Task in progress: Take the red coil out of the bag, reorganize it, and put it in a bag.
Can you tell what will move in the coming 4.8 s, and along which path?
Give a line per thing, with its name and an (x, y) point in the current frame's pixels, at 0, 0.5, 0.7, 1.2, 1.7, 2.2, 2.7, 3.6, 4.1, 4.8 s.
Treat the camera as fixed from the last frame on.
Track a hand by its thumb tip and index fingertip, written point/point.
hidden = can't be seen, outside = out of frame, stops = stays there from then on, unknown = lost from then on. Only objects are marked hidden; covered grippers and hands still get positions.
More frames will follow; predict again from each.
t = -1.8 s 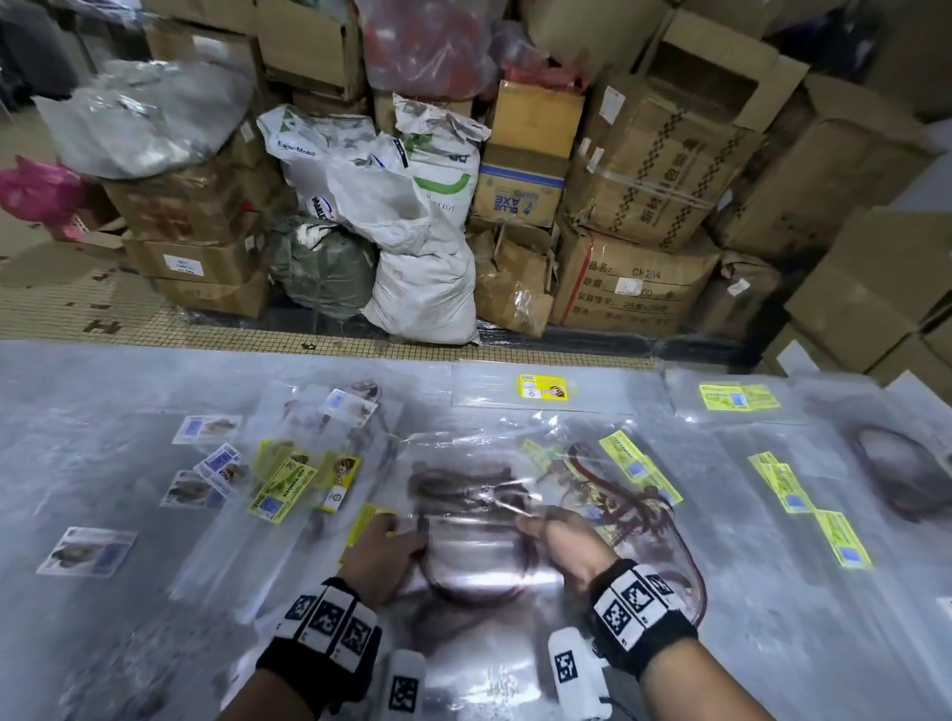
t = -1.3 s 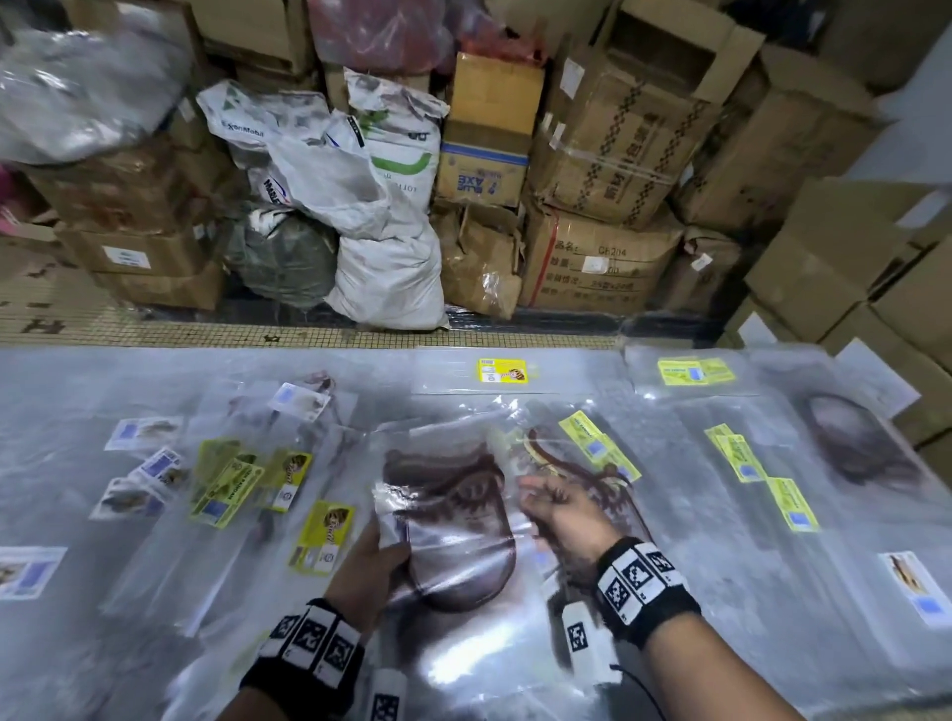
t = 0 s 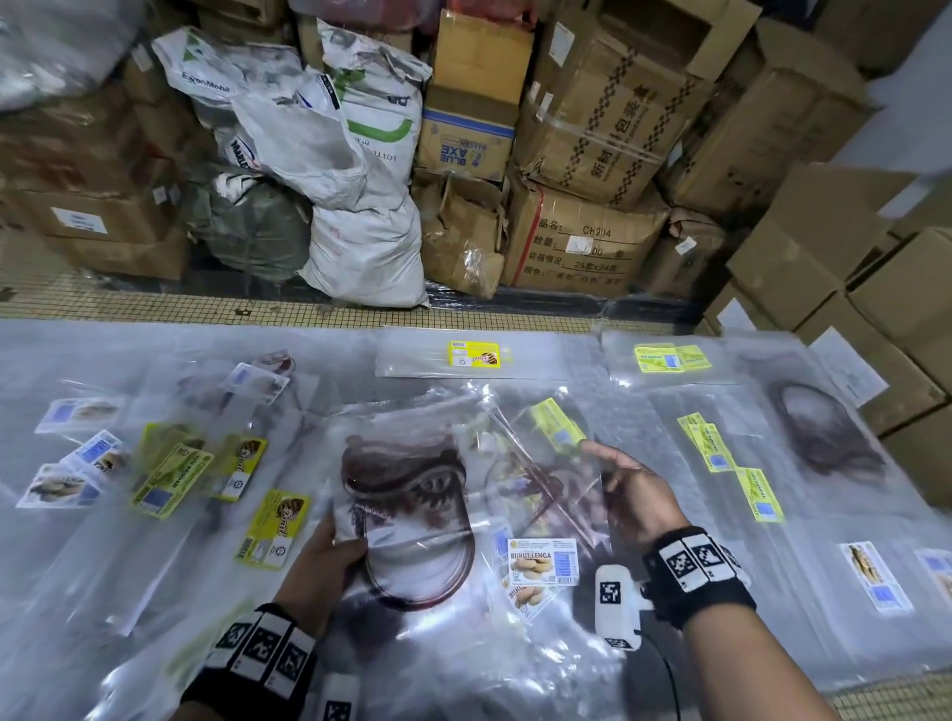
single clear bag with red coil pattern: (553, 491) (553, 488) (573, 487) (656, 416) (487, 453) (440, 530) (433, 531) hidden hidden hidden
left hand: (369, 547)/(366, 504) (370, 546)/(356, 495) (370, 547)/(354, 495) (368, 546)/(350, 494) (370, 543)/(349, 491) (394, 535)/(356, 487) (363, 539)/(345, 493) (375, 534)/(369, 494) (383, 536)/(353, 491) (377, 544)/(354, 485)
right hand: (600, 490)/(579, 456) (584, 494)/(580, 477) (592, 465)/(584, 454) (673, 376)/(670, 356) (531, 425)/(519, 396) (480, 498)/(484, 503) (487, 480)/(487, 480) (553, 471)/(554, 455) (537, 472)/(545, 458) (591, 474)/(573, 455)

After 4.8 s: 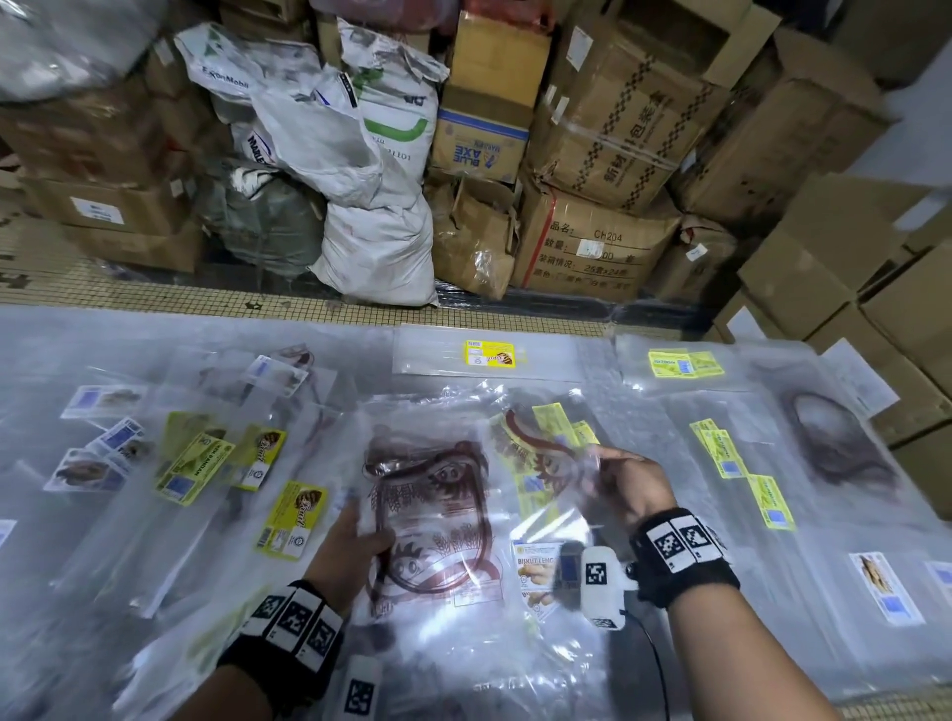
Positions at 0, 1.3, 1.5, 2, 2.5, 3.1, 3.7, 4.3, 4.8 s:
stack of clear bags with red coil pattern: (431, 523) (427, 525) (427, 525) (428, 525) (428, 523) (425, 533) (433, 527) (452, 485) (440, 497)
single clear bag with red coil pattern: (544, 468) (548, 449) (531, 470) (535, 463) (543, 453) (445, 489) hidden hidden hidden
left hand: (392, 538)/(371, 479) (391, 537)/(388, 488) (392, 537)/(371, 481) (389, 540)/(377, 488) (396, 534)/(372, 483) (397, 522)/(398, 513) (396, 537)/(389, 481) (417, 508)/(416, 445) (403, 512)/(392, 444)
right hand: (605, 476)/(587, 456) (613, 428)/(604, 419) (575, 463)/(562, 463) (576, 472)/(568, 473) (581, 454)/(572, 412) (493, 488)/(482, 404) (480, 494)/(507, 431) (493, 463)/(475, 478) (497, 480)/(496, 469)

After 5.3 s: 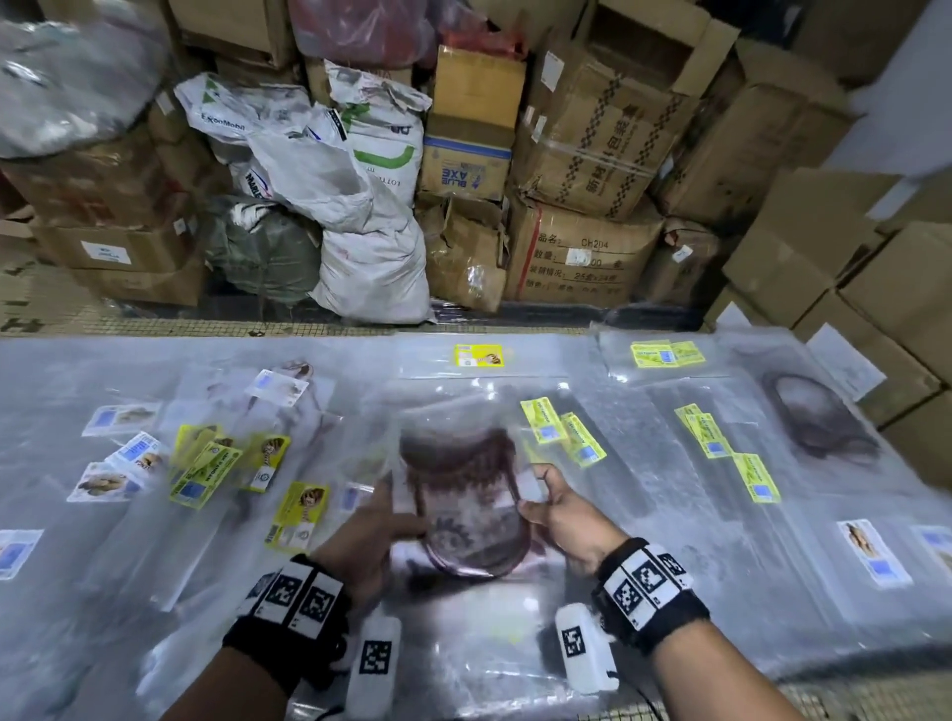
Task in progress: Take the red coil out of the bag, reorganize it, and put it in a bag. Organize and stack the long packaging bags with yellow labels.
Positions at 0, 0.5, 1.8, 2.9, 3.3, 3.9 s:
stack of clear bags with red coil pattern: (467, 500) (626, 424) (787, 396) (802, 399) stops
left hand: (437, 530)/(444, 476) (626, 451)/(608, 391) (805, 422)/(778, 382) (858, 440)/(805, 400) (673, 455)/(647, 424) (562, 518)/(529, 454)
right hand: (520, 510)/(514, 477) (689, 445)/(692, 418) (838, 397)/(833, 384) (831, 433)/(819, 399) (721, 440)/(707, 423) (575, 489)/(600, 449)

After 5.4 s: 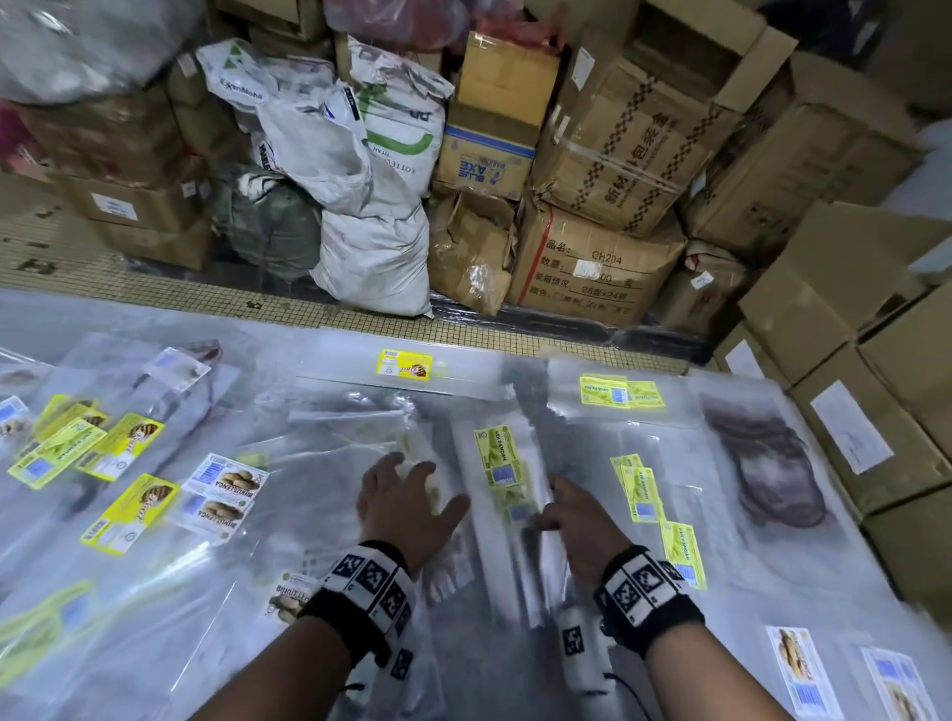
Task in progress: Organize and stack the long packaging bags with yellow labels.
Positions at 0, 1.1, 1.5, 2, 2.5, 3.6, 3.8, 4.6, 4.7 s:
bunch of long bags with yellow-green labels: (510, 498) (568, 547) (567, 546) (573, 544) (574, 539) (554, 496) (571, 455) (483, 519) (451, 521)
bunch of long bags with yellow-green labels: (660, 520) (647, 526) (618, 519) (597, 509) (623, 514) hidden hidden hidden hidden
left hand: (466, 497)/(437, 465) (573, 541)/(547, 499) (553, 551)/(544, 503) (568, 546)/(553, 507) (578, 543)/(552, 494) (526, 487)/(533, 462) (533, 454)/(544, 439) (462, 536)/(462, 508) (432, 538)/(434, 511)
right hand: (539, 527)/(519, 485) (667, 518)/(682, 502) (613, 506)/(647, 487) (599, 521)/(612, 495) (623, 498)/(624, 479) (561, 483)/(556, 467) (582, 450)/(573, 431) (483, 516)/(479, 490) (457, 518)/(452, 494)

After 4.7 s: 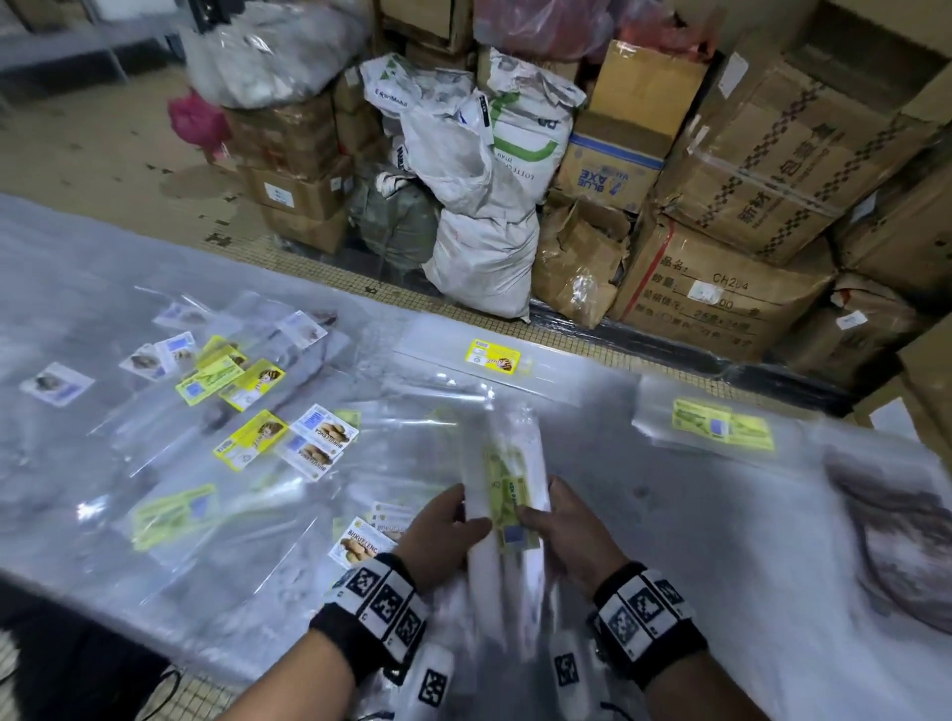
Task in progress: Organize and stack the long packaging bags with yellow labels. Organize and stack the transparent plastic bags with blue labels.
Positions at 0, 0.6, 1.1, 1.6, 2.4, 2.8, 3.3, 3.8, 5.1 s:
bunch of long bags with yellow-green labels: (507, 508) (375, 461) (476, 467) (598, 419) (714, 413) (713, 419) stops
clear bag with blue and white label: (315, 443) (315, 443) (315, 443) (315, 443) (315, 443) (315, 443) (315, 443) (315, 443) (355, 476)
left hand: (488, 522)/(493, 495) (363, 485)/(370, 449) (446, 439)/(453, 426) (571, 423)/(576, 425) (667, 410)/(649, 381) (685, 429)/(678, 373) (679, 442)/(676, 390) (486, 458)/(490, 429) (284, 468)/(293, 445)
right hand: (515, 510)/(514, 486) (375, 474)/(383, 460) (498, 506)/(503, 479) (650, 482)/(652, 468) (768, 434)/(804, 425) (743, 441)/(777, 406) (713, 449)/(730, 427) (567, 456)/(571, 431) (342, 505)/(386, 483)

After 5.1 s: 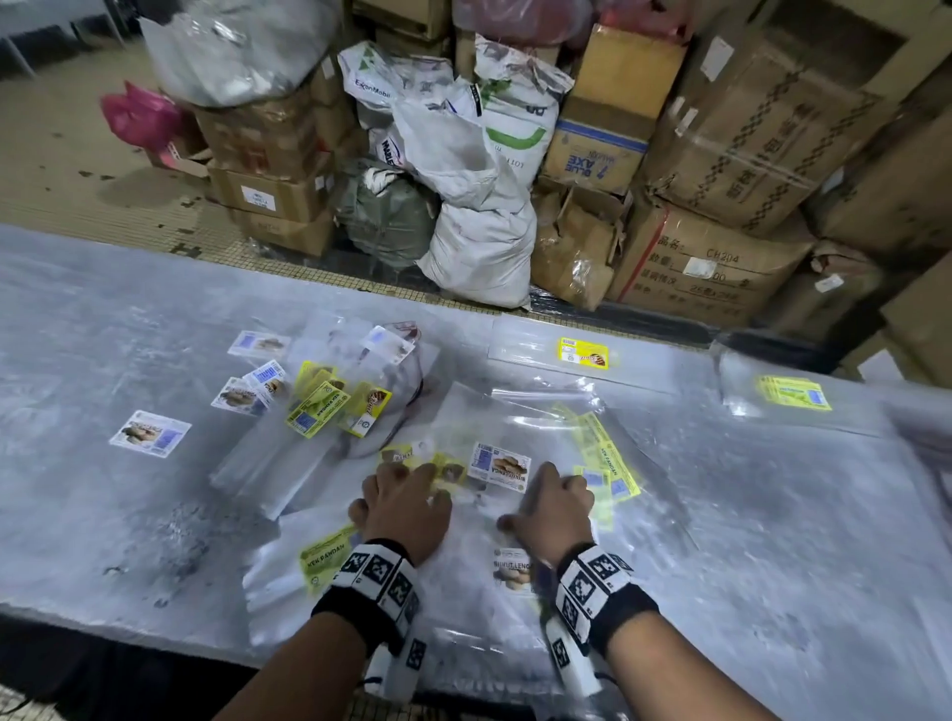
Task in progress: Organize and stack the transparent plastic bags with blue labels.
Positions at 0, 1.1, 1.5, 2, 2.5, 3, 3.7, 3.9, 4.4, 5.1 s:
clear bag with blue and white label: (494, 488) (544, 500) (524, 493) (581, 480) (615, 525) (616, 527) (624, 521) (623, 523) (659, 527) (661, 528)
clear bag with blue and white label: (515, 571) (515, 571) (550, 580) (564, 583) (531, 559) (600, 501) (598, 528) (597, 534) (596, 549) (617, 571)
left hand: (439, 490)/(433, 465) (462, 506)/(455, 466) (500, 484)/(493, 466) (538, 481)/(527, 466) (496, 509)/(466, 443) (552, 429)/(558, 422) (597, 529)/(585, 442) (601, 528)/(584, 455) (539, 522)/(499, 479) (560, 488)/(564, 485)
right hand: (500, 518)/(535, 491) (565, 520)/(590, 486) (553, 529)/(566, 476) (631, 485)/(629, 468) (666, 527)/(657, 509) (665, 531)/(659, 514) (691, 495)/(661, 504) (660, 517)/(660, 507) (697, 538)/(698, 516) (703, 534)/(708, 528)

